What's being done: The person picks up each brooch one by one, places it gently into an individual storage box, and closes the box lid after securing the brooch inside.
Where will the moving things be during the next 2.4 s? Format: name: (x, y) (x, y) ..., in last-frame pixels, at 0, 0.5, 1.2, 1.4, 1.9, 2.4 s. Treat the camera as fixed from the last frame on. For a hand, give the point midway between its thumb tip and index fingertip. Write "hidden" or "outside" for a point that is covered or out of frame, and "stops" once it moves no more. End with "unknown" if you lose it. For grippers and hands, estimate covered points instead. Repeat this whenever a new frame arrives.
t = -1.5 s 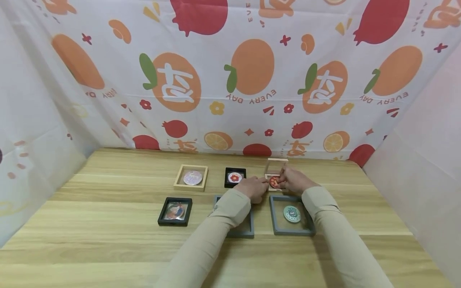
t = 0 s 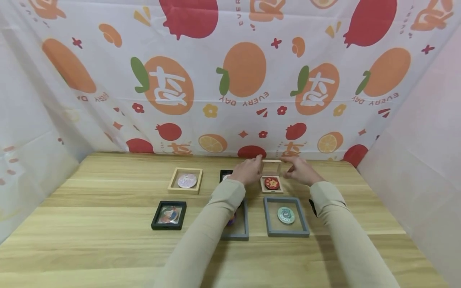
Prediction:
left hand: (249, 164) (253, 178) (251, 183) (252, 186) (251, 190) unknown
right hand: (270, 166) (264, 179) (262, 182) stops

